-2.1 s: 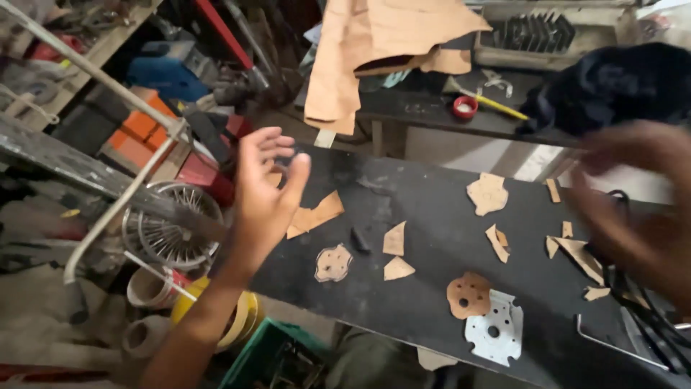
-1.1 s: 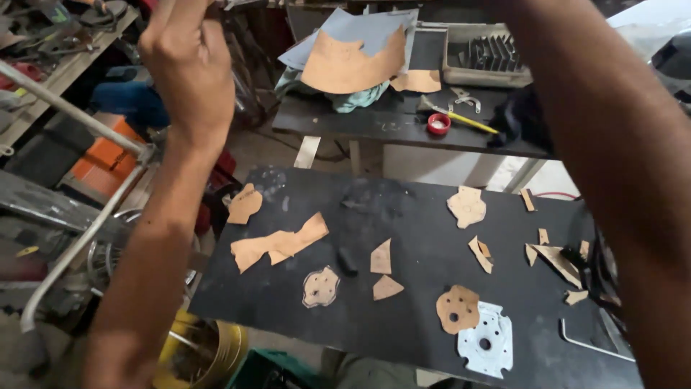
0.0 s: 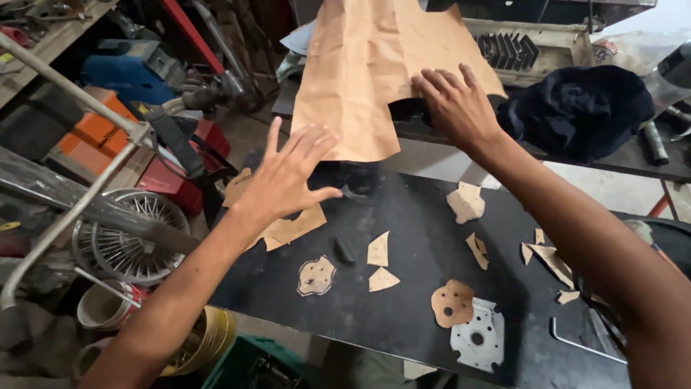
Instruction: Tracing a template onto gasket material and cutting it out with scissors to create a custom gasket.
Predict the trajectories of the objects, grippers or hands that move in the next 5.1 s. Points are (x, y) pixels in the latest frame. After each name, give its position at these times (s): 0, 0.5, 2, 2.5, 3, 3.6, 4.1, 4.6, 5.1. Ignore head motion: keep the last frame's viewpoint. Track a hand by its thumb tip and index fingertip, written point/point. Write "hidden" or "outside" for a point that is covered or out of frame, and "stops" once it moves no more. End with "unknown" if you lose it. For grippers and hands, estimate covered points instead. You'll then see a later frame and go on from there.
large tan gasket paper sheet: (378, 65) (388, 94) (358, 63) (350, 62) (345, 62) (345, 60) (341, 59) (339, 52) (343, 52)
green-handled scissors: (602, 335) (602, 335) hidden (473, 128) (397, 107) (382, 106) (389, 113) (360, 104) (358, 108)
left hand: (338, 189)/(335, 141) (324, 205)/(321, 180) (355, 156)/(369, 153) (354, 149)/(372, 136) (355, 153)/(369, 141) (356, 156)/(368, 148) (353, 155)/(363, 146) (353, 157)/(362, 145) (357, 158)/(367, 151)
right hand: (431, 108)/(416, 78) (527, 184)/(525, 165) unknown

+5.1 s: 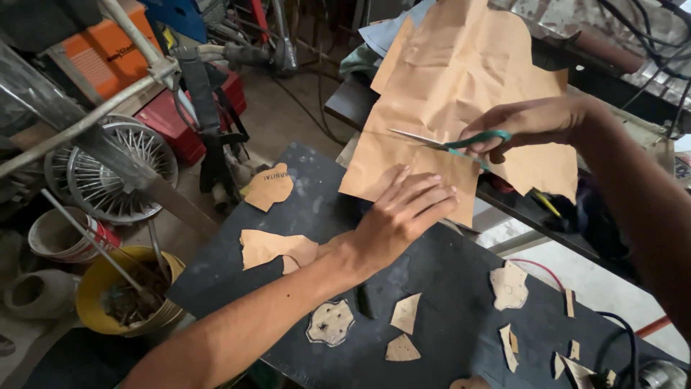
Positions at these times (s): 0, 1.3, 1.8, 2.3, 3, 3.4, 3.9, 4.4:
rectangular tan gasket paper piece: hidden (408, 172) (475, 206) (461, 364) outside outside outside outside
green-handled scissors: (451, 147) (423, 133) (600, 285) outside stops
brown gasket template with holes: (471, 384) (471, 384) (471, 384) (471, 384) (471, 384) (471, 384) outside outside
left hand: (431, 202)/(453, 202) (438, 200)/(457, 205) (452, 225)/(472, 218) outside outside outside outside outside
right hand: (475, 151)/(472, 165) (444, 144)/(439, 150) (638, 340)/(640, 327) outside outside outside/(530, 379) outside outside

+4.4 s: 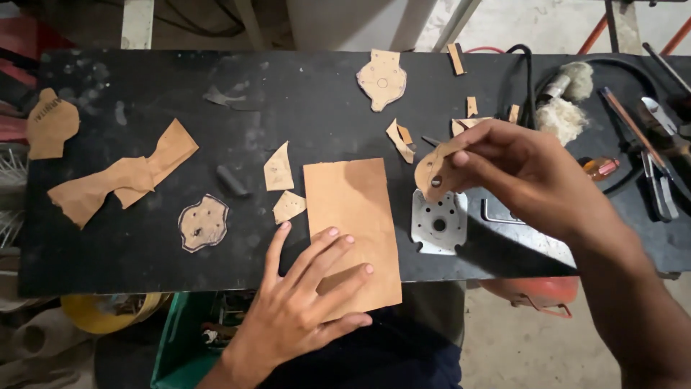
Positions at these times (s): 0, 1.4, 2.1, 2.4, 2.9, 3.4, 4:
brown gasket template with holes: (436, 173) (356, 187) stops
left hand: (374, 320)/(371, 271) (355, 299)/(347, 248) (333, 261)/(329, 252) (350, 216)/(324, 204) (340, 202)/(339, 187) (343, 214)/(347, 190) (339, 249)/(354, 196)
right hand: (456, 162)/(444, 162) (348, 207)/(346, 163) (356, 213)/(348, 160) (360, 215)/(355, 163) (363, 215)/(359, 161) (366, 214)/(365, 168) (523, 183)/(529, 104)

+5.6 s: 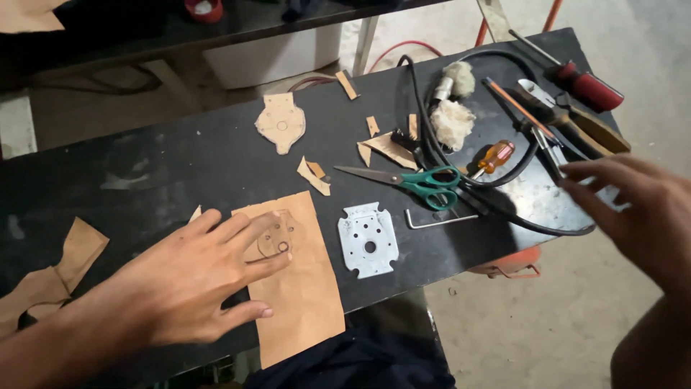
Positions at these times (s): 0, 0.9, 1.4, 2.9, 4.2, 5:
orange pen with blue end: (520, 109) (416, 147) (332, 177) (341, 211) (315, 241) (306, 260)
left hand: (271, 310)/(290, 260) (274, 328)/(278, 259) (273, 326)/(273, 252) (274, 325)/(270, 251) (271, 329)/(274, 254) (262, 317)/(269, 255)

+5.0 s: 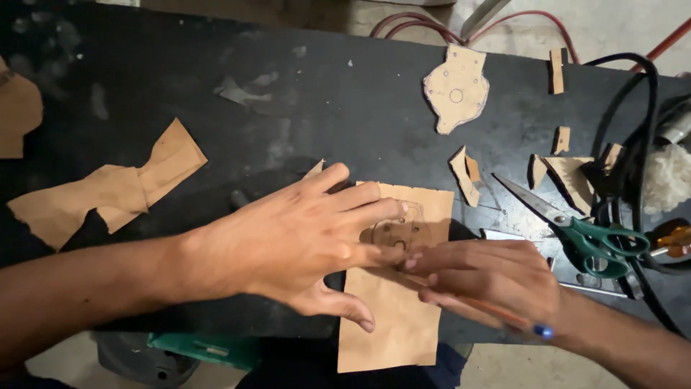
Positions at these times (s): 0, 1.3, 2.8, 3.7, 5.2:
orange pen with blue end: (480, 306) (479, 323) (523, 236) (511, 199) (506, 211)
left hand: (373, 329)/(390, 249) (368, 328)/(385, 246) (373, 332)/(402, 248) (375, 349)/(408, 249) (378, 347)/(406, 250)
right hand: (422, 299)/(429, 279) (432, 307)/(422, 282) (465, 243)/(475, 232) (455, 208)/(466, 193) (449, 212)/(448, 196)

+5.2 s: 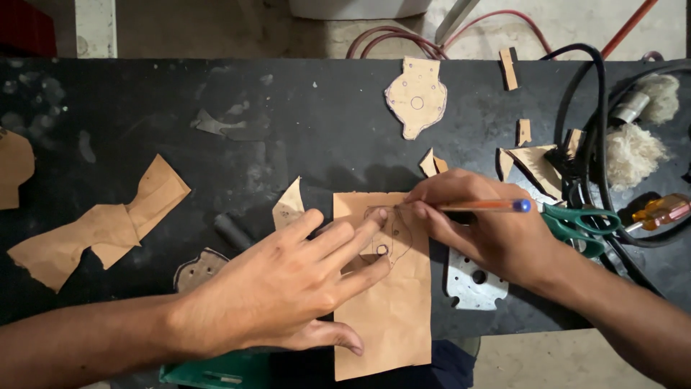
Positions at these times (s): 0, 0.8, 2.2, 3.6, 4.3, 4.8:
orange pen with blue end: (470, 206) (463, 205) (421, 186) (427, 280) (429, 280) (424, 285)
left hand: (366, 351)/(381, 254) (365, 353)/(382, 256) (360, 351)/(372, 258) (356, 348)/(328, 265) (352, 346)/(329, 269) (348, 346)/(338, 268)
right hand: (418, 214)/(416, 199) (414, 216)/(413, 199) (387, 207)/(382, 192) (390, 263)/(378, 244) (389, 266)/(382, 249) (382, 276)/(375, 259)

